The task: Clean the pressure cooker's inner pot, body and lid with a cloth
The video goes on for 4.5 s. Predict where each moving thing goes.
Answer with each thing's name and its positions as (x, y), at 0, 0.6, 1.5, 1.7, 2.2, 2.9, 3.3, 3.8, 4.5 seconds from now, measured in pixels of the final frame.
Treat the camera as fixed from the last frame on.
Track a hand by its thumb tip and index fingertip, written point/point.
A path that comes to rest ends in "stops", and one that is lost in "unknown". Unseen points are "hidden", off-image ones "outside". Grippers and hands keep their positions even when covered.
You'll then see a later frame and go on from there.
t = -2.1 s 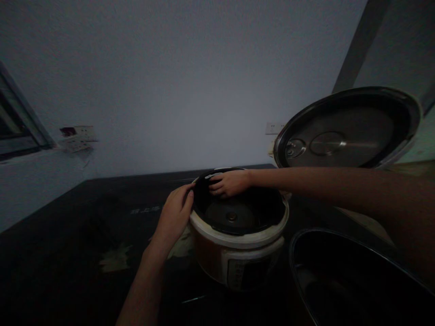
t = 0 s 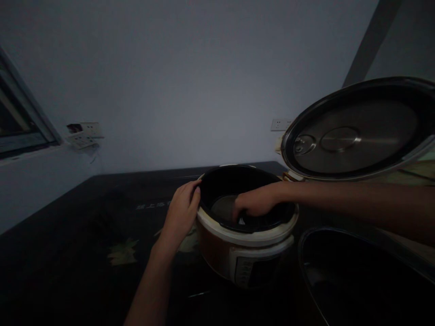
black cloth with white edge: (243, 219) (233, 213) (221, 207) (224, 202) (231, 203) (264, 215) (262, 185) (301, 237) (163, 299)
left hand: (198, 188)/(202, 182) (199, 189)/(203, 182) (199, 188)/(202, 182) (199, 188)/(202, 182) (198, 188)/(203, 182) (199, 188)/(202, 181) (199, 187)/(202, 179) (238, 224)/(229, 184) (153, 298)/(149, 257)

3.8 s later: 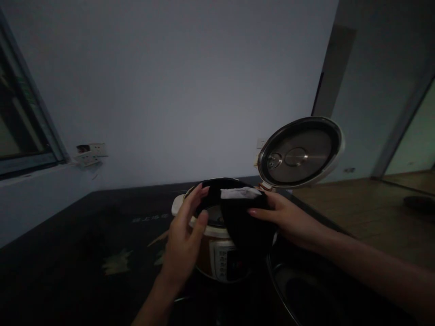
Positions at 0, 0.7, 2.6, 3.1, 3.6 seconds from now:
black cloth with white edge: (245, 217) (156, 273) hidden (174, 227) (173, 224)
left hand: (206, 209)/(204, 187) (149, 268)/(146, 244) unknown
right hand: (248, 214)/(238, 197) (235, 206)/(232, 204) (234, 216)/(239, 226) (237, 227)/(228, 220) (237, 229)/(229, 220)

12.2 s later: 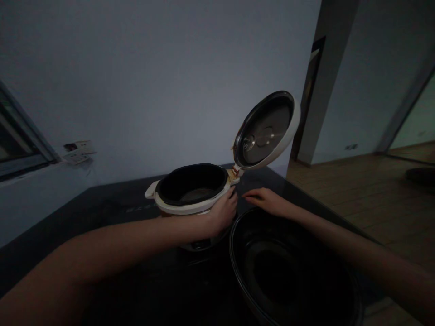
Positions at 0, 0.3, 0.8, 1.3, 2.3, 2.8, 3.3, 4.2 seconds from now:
black cloth with white edge: (235, 206) (232, 217) (231, 206) (237, 196) (237, 194) (238, 197) (238, 196) hidden
left hand: (231, 217)/(236, 210) (232, 227)/(241, 221) (229, 205)/(231, 203) (231, 187)/(237, 181) (148, 203)/(148, 191) (160, 205)/(156, 189) (160, 207)/(156, 190) (158, 208)/(156, 190)
right hand: (246, 199)/(240, 200) (244, 201)/(237, 200) (236, 215)/(229, 187) (237, 217)/(232, 190) (236, 196)/(231, 191) (234, 200)/(229, 196) (229, 194)/(228, 191) unknown

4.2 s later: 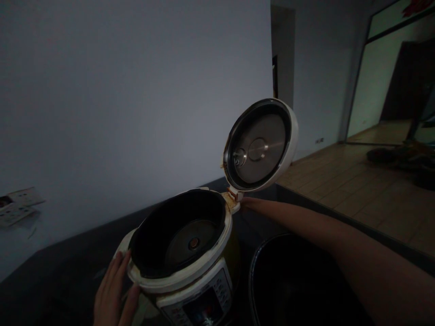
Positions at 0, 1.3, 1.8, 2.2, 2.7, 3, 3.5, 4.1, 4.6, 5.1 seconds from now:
black cloth with white edge: hidden hidden hidden hidden (238, 324) outside (322, 251) (328, 162) (287, 127) (251, 185)
pressure cooker lid: (260, 146) (260, 146) (260, 146) (260, 146) (260, 146) (260, 146) (260, 146) (266, 135) (258, 142) (229, 147)
left hand: (134, 282)/(127, 253) (135, 284)/(125, 257) (135, 284)/(125, 257) (130, 299)/(125, 266) outside/(196, 299) outside/(229, 307) (262, 248)/(272, 229) (299, 141)/(290, 140) (289, 131)/(274, 135) (238, 141)/(235, 149)

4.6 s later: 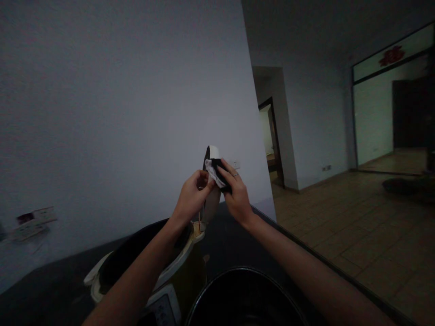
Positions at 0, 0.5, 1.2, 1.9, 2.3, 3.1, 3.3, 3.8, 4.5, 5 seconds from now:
black cloth with white edge: (219, 175) (192, 217) (184, 221) (195, 209) (184, 200) (120, 188) (109, 200) (108, 197) (153, 194) (150, 196)
pressure cooker lid: (212, 181) (186, 186) (163, 192) (158, 202) (154, 207) (154, 212) (158, 214) (152, 216) (149, 221) (151, 221)
left hand: (217, 179)/(212, 180) (174, 188)/(176, 191) (148, 195)/(148, 198) (151, 199)/(147, 194) (145, 205)/(142, 199) (140, 209)/(136, 201) (139, 211)/(133, 200) (133, 217)/(129, 208) (127, 225)/(127, 220) (128, 226)/(127, 221)
right hand: (227, 186)/(215, 161) (197, 231)/(187, 215) (190, 234)/(178, 216) (193, 216)/(191, 206) (181, 202)/(178, 201) (118, 192)/(114, 193) (111, 205)/(102, 206) (107, 199)/(108, 205) (148, 198)/(154, 201) (143, 197)/(150, 201)

